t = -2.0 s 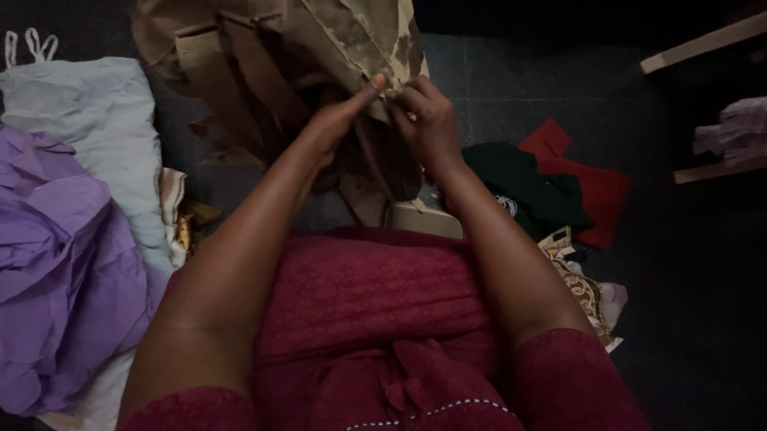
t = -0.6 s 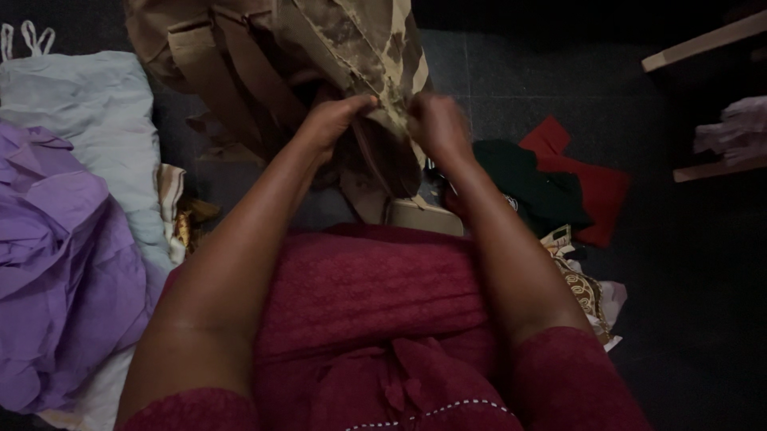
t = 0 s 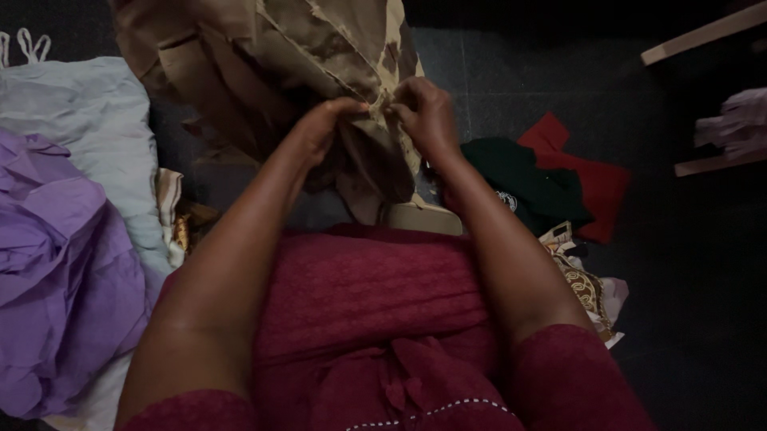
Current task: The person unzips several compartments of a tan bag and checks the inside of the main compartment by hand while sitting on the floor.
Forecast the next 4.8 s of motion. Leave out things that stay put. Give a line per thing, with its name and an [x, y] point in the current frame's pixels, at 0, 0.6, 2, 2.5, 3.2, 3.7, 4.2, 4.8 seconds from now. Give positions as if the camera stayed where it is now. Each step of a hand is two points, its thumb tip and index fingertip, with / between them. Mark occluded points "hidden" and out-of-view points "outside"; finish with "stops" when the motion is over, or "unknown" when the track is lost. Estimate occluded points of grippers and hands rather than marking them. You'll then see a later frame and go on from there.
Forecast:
tan wheeled duffel bag: [290, 74] [290, 77] [299, 85] [307, 84] [310, 86] [308, 84] [316, 81] [334, 87]
left hand: [361, 104]/[370, 108] [352, 106]/[360, 116] [365, 157]/[357, 146] [368, 169]/[366, 151] [361, 162]/[360, 158] [355, 164]/[355, 157] [358, 169]/[363, 144] [339, 168]/[343, 158]
right hand: [393, 106]/[399, 95] [422, 87]/[419, 84] [401, 95]/[406, 70] [417, 83]/[425, 69] [434, 76]/[438, 74] [425, 103]/[426, 105] [429, 98]/[443, 58] [482, 70]/[473, 65]

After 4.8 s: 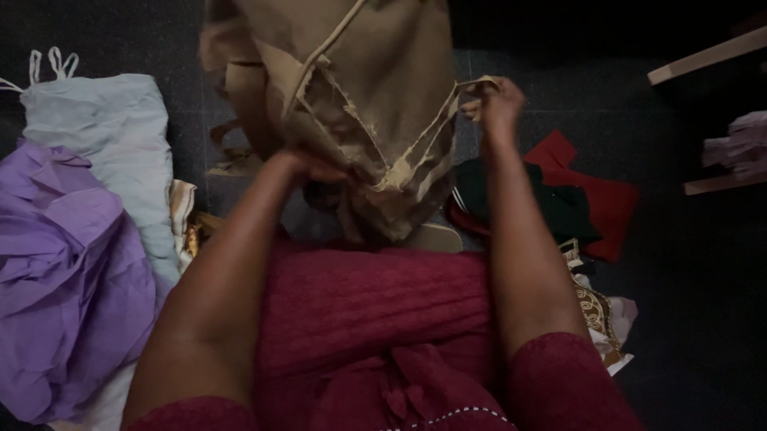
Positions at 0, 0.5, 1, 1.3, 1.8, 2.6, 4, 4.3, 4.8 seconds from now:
tan wheeled duffel bag: [343, 102] [364, 110] [378, 113] [388, 115] [380, 120] [356, 117] [372, 116] [372, 118] [371, 122]
left hand: [346, 180]/[350, 170] [351, 176]/[350, 176] [355, 172]/[346, 172] [343, 162]/[322, 153] [301, 109]/[306, 102] [310, 106]/[315, 112] [356, 147]/[356, 154] stops
right hand: [486, 87]/[477, 81] [507, 88]/[502, 84] [532, 82]/[532, 76] [544, 72]/[545, 67] [536, 81]/[535, 75] [451, 109]/[460, 73] [439, 111]/[444, 118] [465, 108]/[469, 109] [451, 106]/[470, 84]

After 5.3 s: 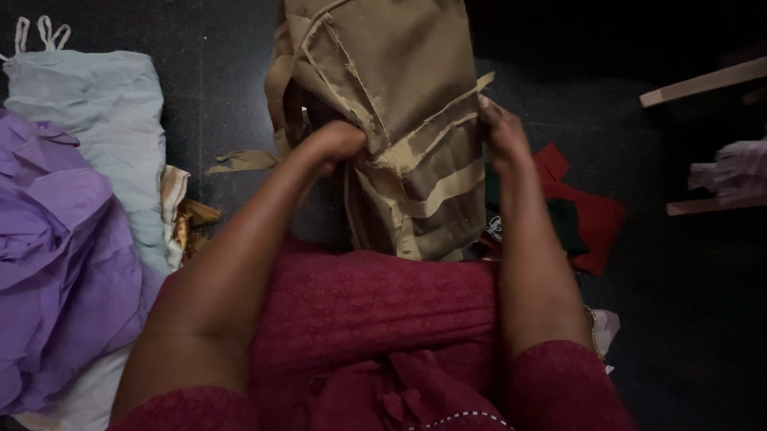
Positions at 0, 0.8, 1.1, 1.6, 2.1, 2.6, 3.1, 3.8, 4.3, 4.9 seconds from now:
tan wheeled duffel bag: [383, 122] [388, 124] [388, 125] [385, 125] [380, 128] [376, 129] [365, 126] [342, 175] [344, 167] [342, 167]
left hand: [364, 152]/[365, 156] [352, 166]/[347, 166] [350, 158]/[344, 162] [341, 160]/[337, 161] [330, 182]/[327, 170] [324, 184]/[317, 175] [291, 203]/[280, 201] [332, 155]/[324, 144] [345, 150]/[343, 154] [348, 151]/[343, 155]
right hand: [480, 101]/[477, 104] [491, 112]/[487, 121] [495, 109]/[488, 115] [483, 93]/[488, 91] [462, 122]/[467, 92] [471, 128]/[462, 107] [481, 89]/[478, 78] [366, 157]/[360, 141] [375, 136]/[377, 128] [374, 133]/[374, 129]

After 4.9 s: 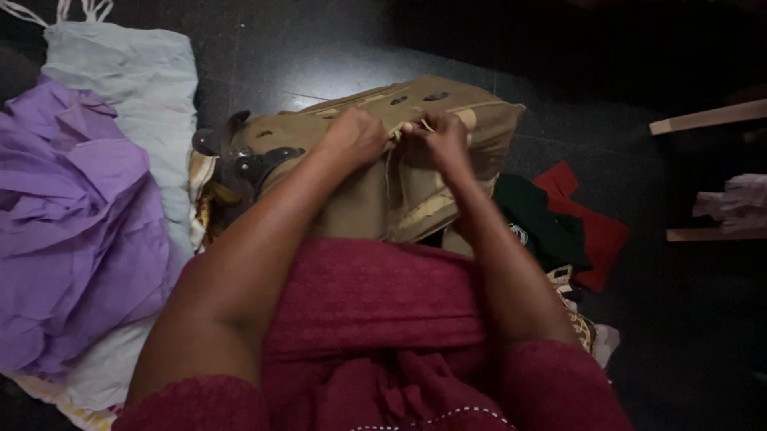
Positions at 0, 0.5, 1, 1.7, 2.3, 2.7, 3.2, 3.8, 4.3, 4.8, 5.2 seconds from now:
left hand: [376, 140]/[369, 144] [367, 139]/[358, 143] [370, 143]/[361, 141] [382, 129]/[378, 130] [381, 132]/[377, 136] [388, 133]/[385, 129] [363, 132]/[355, 130] [368, 138]/[361, 135] [367, 135]/[361, 140] [371, 138]/[366, 140] [380, 132]/[375, 135]
right hand: [408, 125]/[408, 121] [418, 122]/[421, 104] [405, 140]/[411, 132] [402, 134]/[405, 132] [413, 126]/[413, 123] [406, 122]/[401, 128] [415, 126]/[414, 129] [380, 149]/[402, 138] [396, 132]/[403, 131] [399, 130]/[403, 129] [417, 120]/[418, 118]

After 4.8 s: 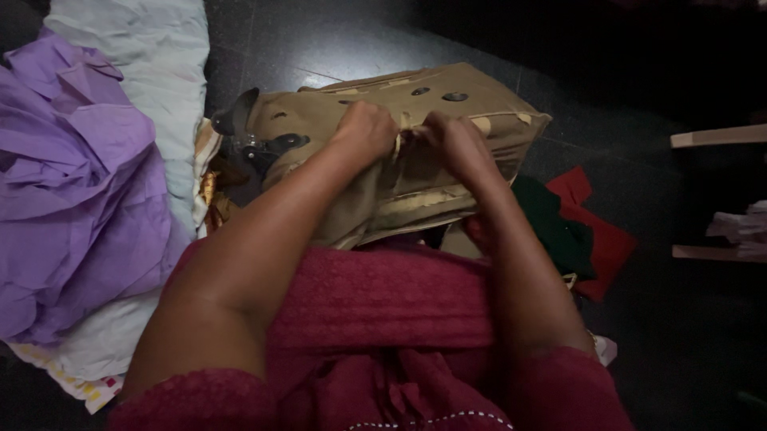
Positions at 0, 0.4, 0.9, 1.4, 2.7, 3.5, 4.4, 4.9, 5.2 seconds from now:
left hand: [386, 133]/[380, 135] [396, 128]/[390, 130] [392, 129]/[391, 126] [384, 120]/[384, 120] [367, 150]/[348, 130] [366, 144]/[348, 131] [388, 141]/[384, 142] [408, 177]/[402, 175] [398, 161]/[389, 157]
right hand: [419, 128]/[422, 127] [437, 118]/[437, 117] [426, 134]/[424, 138] [342, 190]/[338, 179] [393, 120]/[386, 136] [476, 98]/[507, 63] [408, 123]/[411, 119] [511, 94]/[507, 99] [558, 92]/[559, 84]

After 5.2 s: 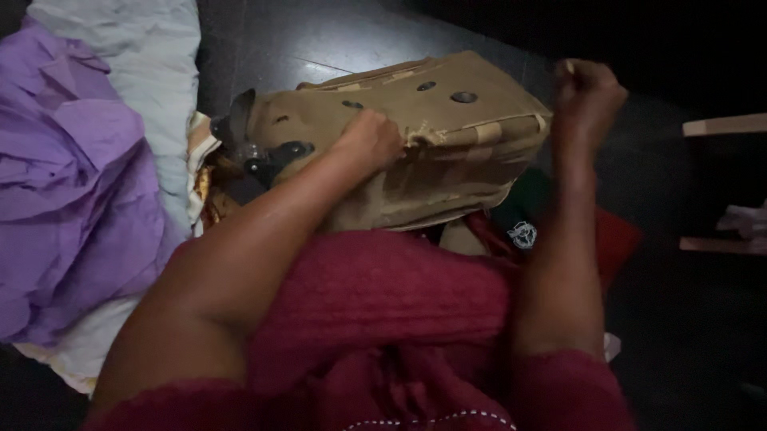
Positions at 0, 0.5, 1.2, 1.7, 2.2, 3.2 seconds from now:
tan wheeled duffel bag: [389, 139] [388, 135] [387, 133] [393, 98] [442, 66] [544, 176]
left hand: [395, 154]/[386, 149] [395, 132]/[374, 126] [412, 134]/[395, 133] [398, 46]/[365, 65] [399, 6]/[388, 22] [514, 234]/[549, 203]
right hand: [560, 78]/[561, 69] [427, 129]/[435, 106] [434, 90]/[439, 100] [468, 115]/[486, 126] [488, 116]/[496, 127] [580, 128]/[579, 133]

